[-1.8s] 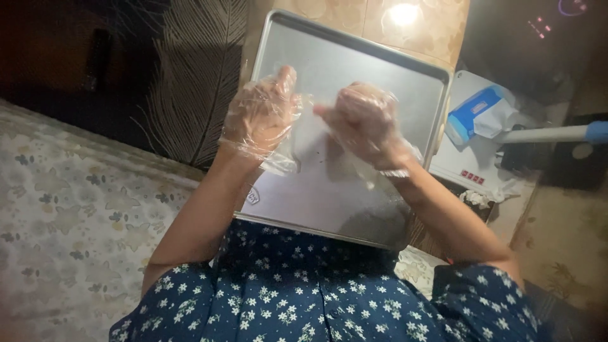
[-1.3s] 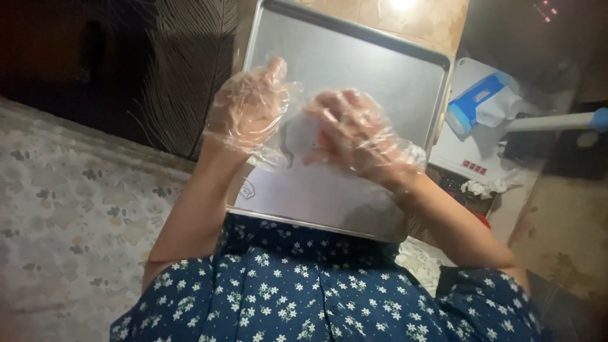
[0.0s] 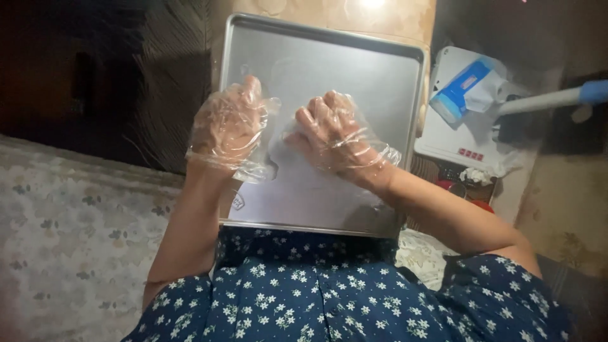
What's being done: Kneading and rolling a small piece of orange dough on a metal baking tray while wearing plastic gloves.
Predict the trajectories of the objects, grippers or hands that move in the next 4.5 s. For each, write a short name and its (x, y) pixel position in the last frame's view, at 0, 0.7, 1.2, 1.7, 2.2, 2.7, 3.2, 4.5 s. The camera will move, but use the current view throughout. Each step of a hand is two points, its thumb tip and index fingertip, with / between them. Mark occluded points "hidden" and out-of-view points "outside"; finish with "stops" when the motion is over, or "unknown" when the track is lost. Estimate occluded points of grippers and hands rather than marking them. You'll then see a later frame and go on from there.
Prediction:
small lump of orange dough: hidden (305, 120) hidden hidden hidden hidden (337, 127) (329, 122)
left hand: (267, 102)/(253, 102) (262, 104)/(254, 98) (269, 103)/(258, 103) (270, 107)/(256, 107) (273, 107)/(257, 100) (272, 109)/(257, 108) (275, 109)/(259, 110) (324, 159)/(314, 96)
right hand: (284, 139)/(307, 126) (297, 148)/(303, 129) (279, 152)/(301, 126) (316, 138)/(315, 128) (300, 155)/(303, 126) (307, 110)/(312, 101) (311, 149)/(322, 113) (324, 141)/(326, 101)

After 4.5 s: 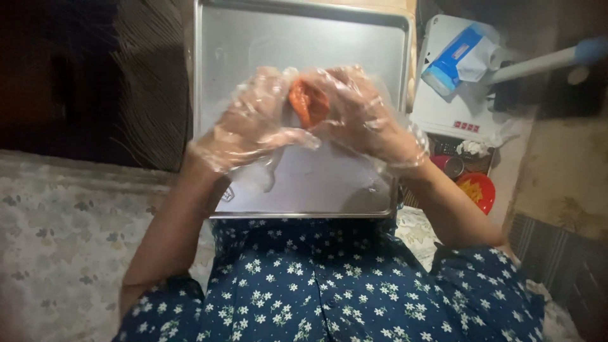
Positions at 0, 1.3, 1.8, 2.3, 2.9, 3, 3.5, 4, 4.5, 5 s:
small lump of orange dough: (310, 101) (288, 106) (288, 106) (288, 106) (295, 91) (298, 80) (287, 117) (298, 111) (304, 106) (292, 109)
left hand: (308, 141)/(294, 75) (330, 130)/(318, 114) (350, 100)/(367, 71) (321, 139)/(326, 136) (290, 105)/(292, 101) (273, 93)/(307, 85) (287, 160)/(292, 94) (304, 125)/(299, 111) (290, 102)/(306, 90) (305, 125)/(310, 109)
right hand: (309, 122)/(305, 78) (419, 69)/(384, 15) (413, 73)/(383, 14) (308, 92)/(312, 38) (301, 93)/(300, 104) (314, 80)/(302, 92) (348, 147)/(321, 107) (309, 116)/(309, 113) (329, 127)/(303, 73) (291, 112)/(277, 94)

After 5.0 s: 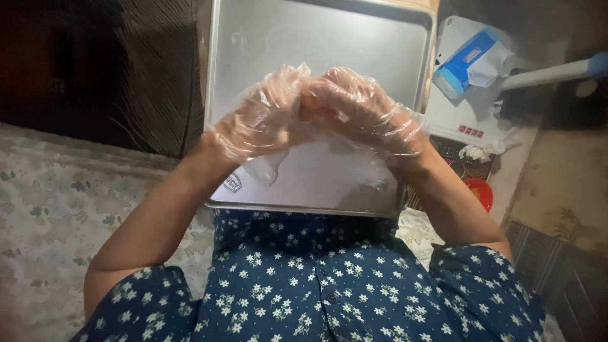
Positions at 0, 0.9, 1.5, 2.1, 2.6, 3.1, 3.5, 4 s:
left hand: (321, 124)/(328, 108) (278, 109)/(311, 93) (295, 104)/(287, 100) (285, 111)/(294, 117) (305, 140)/(316, 108) (308, 105)/(299, 111) (289, 104)/(300, 93) (296, 113)/(296, 93)
right hand: (307, 109)/(297, 91) (373, 123)/(333, 96) (314, 99)/(321, 111) (319, 112)/(317, 100) (331, 125)/(333, 79) (319, 91)/(326, 96) (331, 93)/(316, 91) (327, 122)/(321, 71)

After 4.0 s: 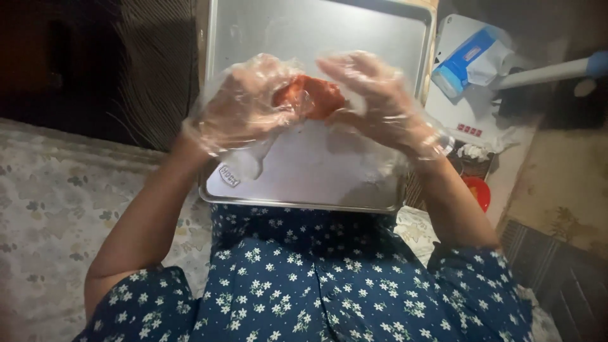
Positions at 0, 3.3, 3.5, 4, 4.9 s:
small lump of orange dough: (310, 98) (306, 89) (315, 98) (300, 91) (306, 113)
left hand: (296, 105)/(296, 84) (273, 91)/(273, 61) (286, 111)/(293, 63) (306, 99)/(291, 110) (303, 136)/(290, 87)
right hand: (327, 115)/(321, 62) (385, 134)/(334, 85) (331, 121)/(323, 70) (317, 82)/(303, 91) (328, 126)/(306, 78)

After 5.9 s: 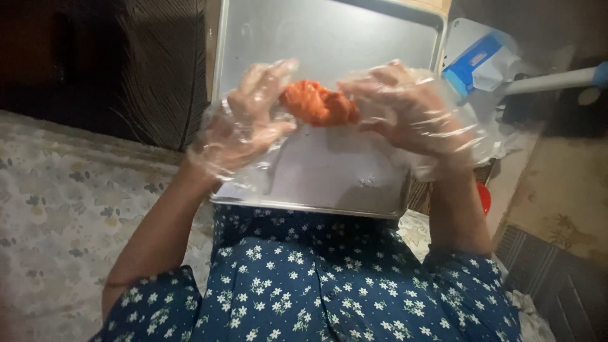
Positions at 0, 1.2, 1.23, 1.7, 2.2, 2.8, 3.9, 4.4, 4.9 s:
small lump of orange dough: (318, 104) (303, 102) (302, 109) hidden hidden (307, 84) (294, 97) (291, 108) (310, 100)
left hand: (291, 121)/(293, 60) (262, 92)/(252, 45) (263, 92)/(252, 45) (263, 88)/(249, 44) (265, 83)/(245, 36) (259, 83)/(251, 53) (258, 84)/(242, 36) (258, 80)/(240, 33) (257, 86)/(246, 62)
right hand: (359, 114)/(337, 87) (351, 152)/(329, 91) (380, 162)/(339, 105) (281, 118)/(294, 100) (368, 129)/(307, 80) (363, 68)/(362, 74) (367, 95)/(329, 79) (332, 90)/(287, 85) (287, 103)/(315, 105)

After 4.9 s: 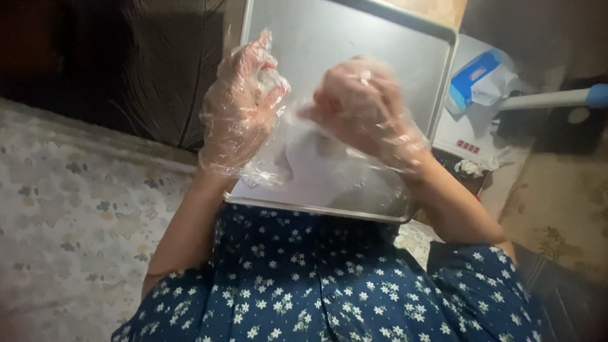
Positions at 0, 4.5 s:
small lump of orange dough: (329, 103) (336, 123)
left hand: (277, 86)/(271, 61) (261, 71)/(245, 23)
right hand: (305, 104)/(332, 108) (325, 95)/(324, 84)

